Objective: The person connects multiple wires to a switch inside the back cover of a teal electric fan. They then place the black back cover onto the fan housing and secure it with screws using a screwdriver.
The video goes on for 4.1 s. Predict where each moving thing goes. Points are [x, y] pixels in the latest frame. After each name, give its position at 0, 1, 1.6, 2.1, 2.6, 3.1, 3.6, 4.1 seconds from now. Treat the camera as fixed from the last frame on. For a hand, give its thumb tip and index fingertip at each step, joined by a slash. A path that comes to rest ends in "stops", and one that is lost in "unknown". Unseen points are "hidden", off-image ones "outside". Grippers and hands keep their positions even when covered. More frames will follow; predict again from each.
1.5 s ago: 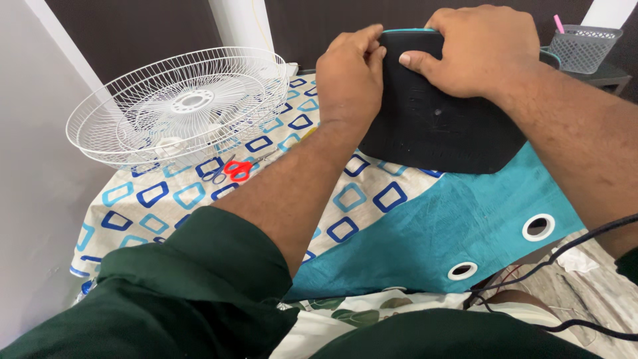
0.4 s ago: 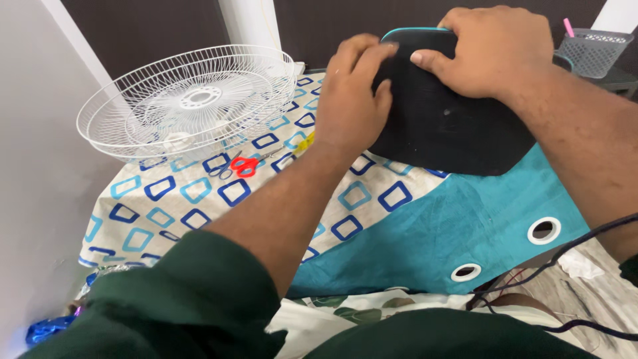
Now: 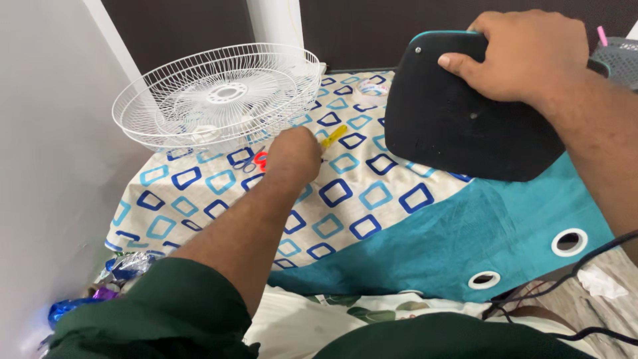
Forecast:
yellow-handled screwdriver: [329, 141] [405, 89] [399, 62] [393, 65] [392, 65] [401, 62] [400, 49] [401, 54]
left hand: [320, 150]/[311, 145] [390, 69]/[391, 17] [410, 46]/[421, 30] [406, 48]/[419, 34] stops
right hand: [446, 62]/[478, 36] [416, 85]/[394, 107] [413, 69]/[390, 85] [412, 69]/[387, 82] [412, 69]/[388, 83] [418, 66]/[396, 79] [417, 66]/[400, 69] [416, 66]/[395, 69]

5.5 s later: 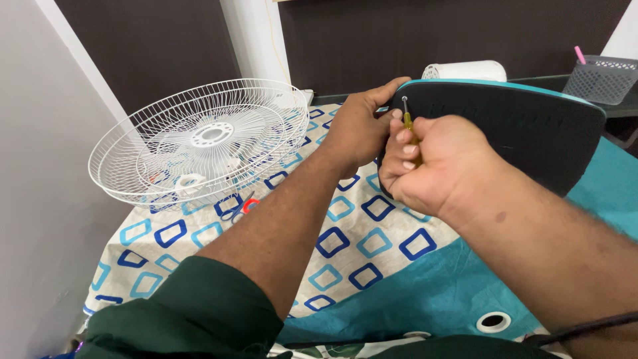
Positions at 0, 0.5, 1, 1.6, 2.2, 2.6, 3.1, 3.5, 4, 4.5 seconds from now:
yellow-handled screwdriver: [410, 130] [411, 136] [368, 197] [328, 194] [330, 200] [345, 204] [493, 215] [588, 207] [517, 239] [455, 267]
left hand: [403, 111]/[415, 82] [396, 121]/[403, 83] [293, 189]/[292, 183] [281, 207]/[283, 195] [287, 204]/[287, 205] [302, 200]/[299, 196] [389, 199]/[374, 169] [390, 197]/[376, 165] [391, 194]/[375, 168] [391, 192]/[384, 186]
right hand: [417, 116]/[397, 120] [413, 121]/[395, 125] [351, 210]/[369, 216] [324, 214]/[325, 201] [325, 222]/[328, 209] [346, 219]/[345, 217] [483, 230]/[479, 235] [559, 215]/[563, 233] [608, 313]/[632, 330] [439, 258]/[442, 278]

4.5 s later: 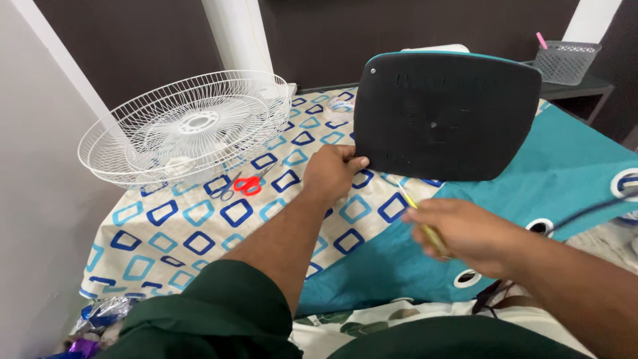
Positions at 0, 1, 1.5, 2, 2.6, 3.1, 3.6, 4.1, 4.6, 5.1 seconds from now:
yellow-handled screwdriver: [423, 221] [371, 195] [372, 192] [371, 194] [372, 184] stops
right hand: [408, 215]/[412, 233] [373, 181]/[361, 190] [375, 180]/[361, 190] [374, 181]/[361, 191] [372, 176]/[366, 180] [373, 177]/[367, 181] [372, 177]/[364, 178] [375, 174]/[365, 179] [371, 169]/[366, 173] [365, 164]/[366, 172]

